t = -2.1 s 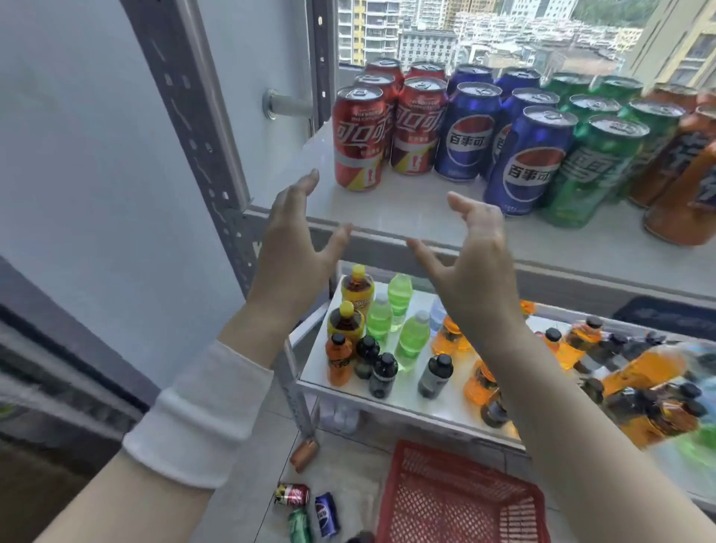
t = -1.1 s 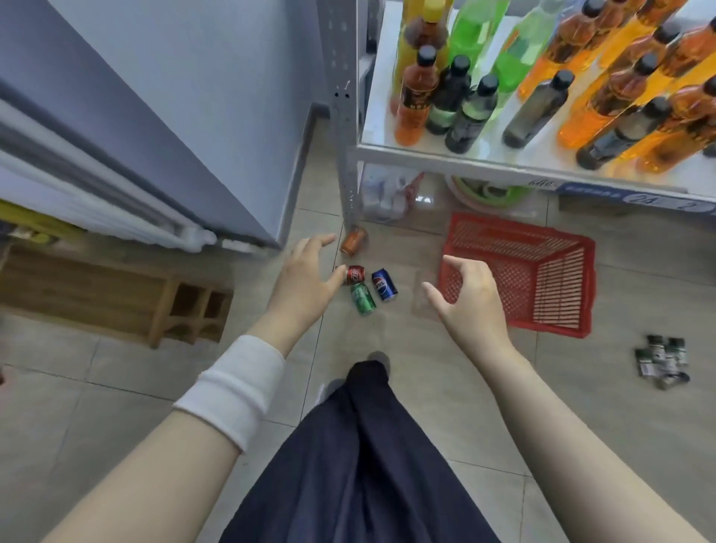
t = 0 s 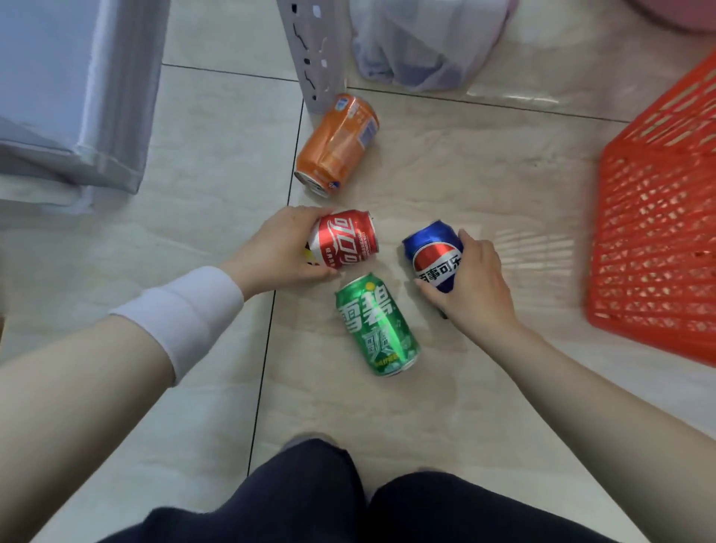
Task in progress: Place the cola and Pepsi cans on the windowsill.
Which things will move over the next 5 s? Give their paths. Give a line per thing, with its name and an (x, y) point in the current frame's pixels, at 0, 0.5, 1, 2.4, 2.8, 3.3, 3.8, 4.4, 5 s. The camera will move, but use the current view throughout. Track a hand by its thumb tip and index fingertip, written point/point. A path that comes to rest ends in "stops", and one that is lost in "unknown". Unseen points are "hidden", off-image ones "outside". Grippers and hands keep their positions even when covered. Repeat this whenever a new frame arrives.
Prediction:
red Coca-Cola can: (340, 240) (280, 209) hidden hidden hidden hidden hidden hidden hidden
blue Pepsi can: (436, 260) (678, 278) hidden hidden hidden hidden hidden hidden hidden
left hand: (341, 271)/(336, 215) (320, 259)/(252, 152) unknown
right hand: (415, 278)/(460, 224) (590, 295)/(671, 206) unknown

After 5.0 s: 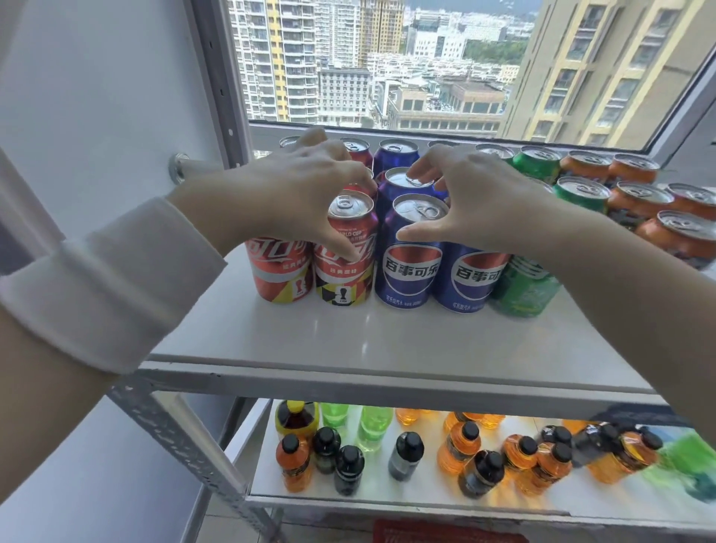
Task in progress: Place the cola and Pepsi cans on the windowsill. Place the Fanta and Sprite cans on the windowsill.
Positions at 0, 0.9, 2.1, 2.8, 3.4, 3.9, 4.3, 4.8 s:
left hand: (364, 255)/(379, 184) outside/(608, 375) outside outside outside outside outside outside
right hand: (392, 233)/(404, 168) outside outside outside outside outside outside outside

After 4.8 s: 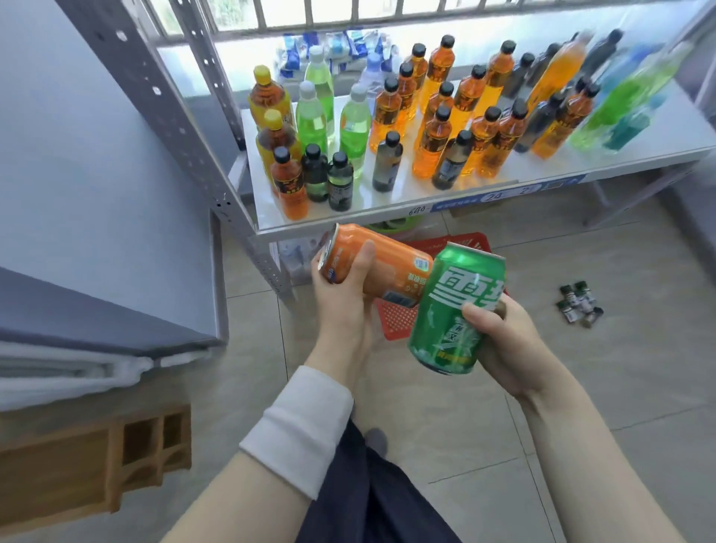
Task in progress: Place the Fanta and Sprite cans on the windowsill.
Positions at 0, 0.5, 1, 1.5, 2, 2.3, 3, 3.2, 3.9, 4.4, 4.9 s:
orange Fanta can: (376, 265) (496, 135) outside outside outside outside outside outside outside outside outside
green Sprite can: (456, 308) (669, 164) outside outside outside outside outside outside outside stops
left hand: (376, 249)/(349, 236) (507, 81)/(482, 99) outside outside outside outside outside outside outside outside outside
right hand: (463, 311)/(438, 283) (691, 155)/(584, 151) outside outside outside outside outside outside outside outside outside

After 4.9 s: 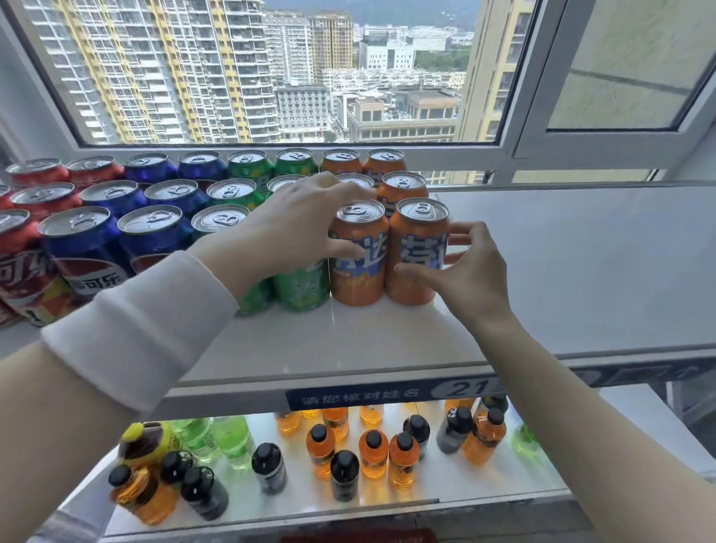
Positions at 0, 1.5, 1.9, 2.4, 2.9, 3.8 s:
blue Pepsi can: (89, 252) (89, 252) (89, 252) (89, 252) (92, 266) (116, 284)
orange Fanta can: (416, 251) (404, 284) (404, 284) (404, 284) (404, 284) hidden
green Sprite can: (302, 274) (294, 257) (296, 266) (300, 282) (300, 282) hidden
blue Pepsi can: (154, 235) (154, 235) (154, 235) (154, 235) (168, 262) (186, 283)
green Sprite can: (233, 260) (233, 262) (230, 275) (226, 293) stops
orange Fanta can: (359, 253) (344, 268) (344, 268) (344, 268) (344, 268) hidden
left hand: (368, 249)/(378, 185) (256, 245)/(262, 208) (257, 248)/(261, 214) (137, 229)/(151, 175) (91, 251)/(117, 202) outside
right hand: (392, 264)/(443, 225) (263, 250)/(283, 195) (270, 258)/(286, 212) (152, 237)/(185, 175) (110, 247)/(149, 199) outside

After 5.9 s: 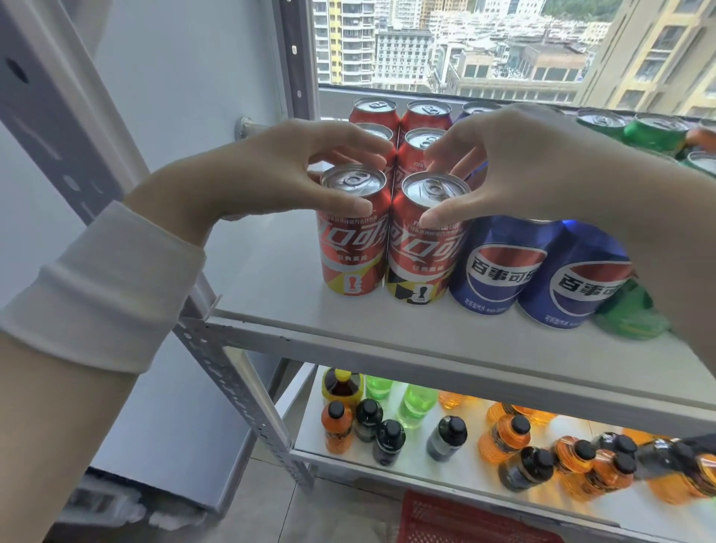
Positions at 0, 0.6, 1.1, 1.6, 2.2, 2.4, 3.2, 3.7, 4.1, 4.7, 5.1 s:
red Coca-Cola can: (369, 140) (366, 152) (367, 160) (366, 169) stops
red Coca-Cola can: (423, 151) (425, 155) (429, 162) stops
red Coca-Cola can: (374, 114) (374, 114) (374, 114) (374, 114) (373, 128) (372, 128) (372, 146) stops
red Coca-Cola can: (427, 116) (427, 116) (427, 116) (427, 116) (426, 129) (428, 131) stops
blue Pepsi can: (564, 167) (564, 167) (564, 167) (564, 167) (564, 167) (564, 167) (564, 167) (563, 170) (576, 176) stops
blue Pepsi can: (486, 122) (486, 122) (486, 122) (486, 122) (486, 122) (486, 122) (486, 122) (486, 122) (486, 122) (481, 131) (477, 140)
blue Pepsi can: (539, 129) (539, 129) (539, 129) (539, 129) (539, 129) (539, 129) (539, 129) (539, 129) (539, 129) (535, 136) (526, 147)

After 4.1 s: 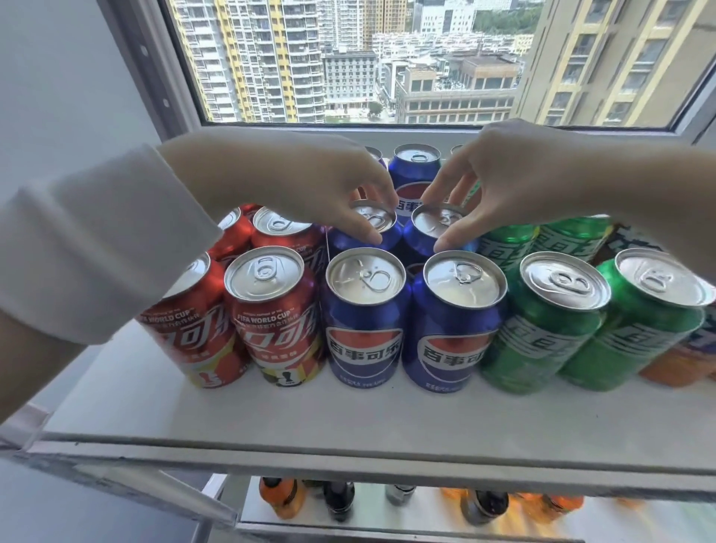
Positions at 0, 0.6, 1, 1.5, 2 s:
blue Pepsi can: (371, 158) (359, 180) (360, 187) stops
blue Pepsi can: (415, 174) (413, 180) (413, 188) (422, 188) (425, 190)
left hand: (388, 238)/(402, 207) (373, 170)/(374, 134) (377, 173)/(386, 155) (383, 192)/(391, 169) (386, 196)/(394, 170)
right hand: (426, 252)/(414, 209) (407, 169)/(415, 133) (399, 175)/(412, 151) (404, 193)/(412, 160) (408, 203)/(414, 168)

